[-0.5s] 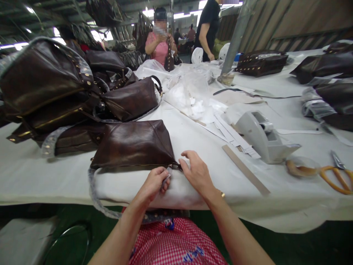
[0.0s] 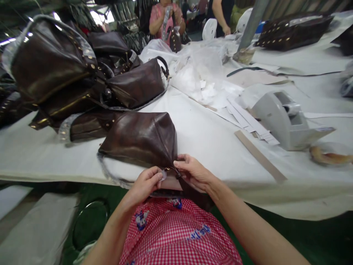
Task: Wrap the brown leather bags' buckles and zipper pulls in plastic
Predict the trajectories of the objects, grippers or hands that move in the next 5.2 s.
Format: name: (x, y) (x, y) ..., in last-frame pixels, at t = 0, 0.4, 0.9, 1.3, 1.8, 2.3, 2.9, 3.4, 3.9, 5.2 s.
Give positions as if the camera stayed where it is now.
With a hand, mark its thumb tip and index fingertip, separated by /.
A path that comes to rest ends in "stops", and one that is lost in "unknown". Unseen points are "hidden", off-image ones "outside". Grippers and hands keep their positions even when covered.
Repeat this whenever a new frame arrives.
small clear plastic sleeve: (162, 177) (160, 184) (163, 181) (166, 182) (168, 183) (168, 193) (172, 184) (171, 181) (166, 198) hidden
left hand: (166, 174)/(160, 182) (163, 180)/(161, 187) (164, 178)/(162, 186) (166, 179)/(165, 186) (170, 178)/(169, 185) (172, 178)/(169, 186) (171, 179)/(171, 187) (170, 179)/(172, 180) (172, 182)/(169, 185) unknown
right hand: (173, 164)/(177, 157) (168, 170)/(175, 165) (168, 170)/(176, 165) (170, 197)/(167, 198) (170, 180)/(172, 180) (176, 177)/(176, 180) (174, 174)/(177, 179) (173, 179)/(171, 178) (172, 178)/(173, 178) (328, 111)/(317, 114)

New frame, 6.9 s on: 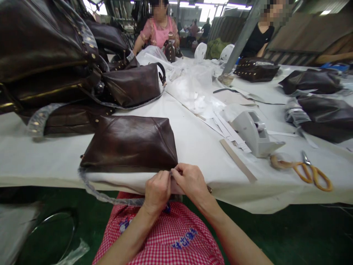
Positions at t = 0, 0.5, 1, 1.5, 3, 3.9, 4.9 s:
small clear plastic sleeve: (170, 175) (169, 173) (171, 176) (172, 174) (176, 191) (179, 193) (170, 197)
left hand: (168, 175)/(170, 180) (168, 175)/(169, 179) (169, 172)/(170, 174) (173, 172)/(170, 174) (168, 167)/(168, 172) (169, 170)/(171, 177) (168, 177)/(169, 181)
right hand: (175, 169)/(174, 174) (173, 169)/(176, 174) (177, 173)/(174, 172) (178, 172)/(176, 172) (172, 170)/(177, 176) (173, 173)/(179, 179) (170, 176)/(173, 180)

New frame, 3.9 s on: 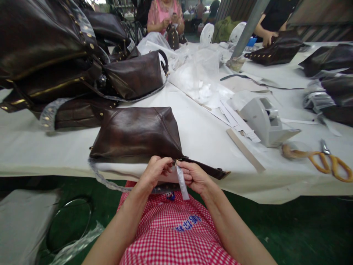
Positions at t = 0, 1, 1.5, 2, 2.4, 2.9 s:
small clear plastic sleeve: (182, 182) (173, 185) (172, 179) (175, 182) (162, 170) (162, 170)
left hand: (172, 160)/(173, 167) (171, 166)/(172, 170) (173, 169)/(180, 170) (177, 180)/(178, 182) (126, 171)/(130, 165) (167, 141)/(181, 134)
right hand: (175, 163)/(182, 168) (173, 166)/(176, 169) (175, 167)/(174, 169) (177, 160)/(181, 170) (179, 172)/(176, 179) (202, 154)/(199, 157)

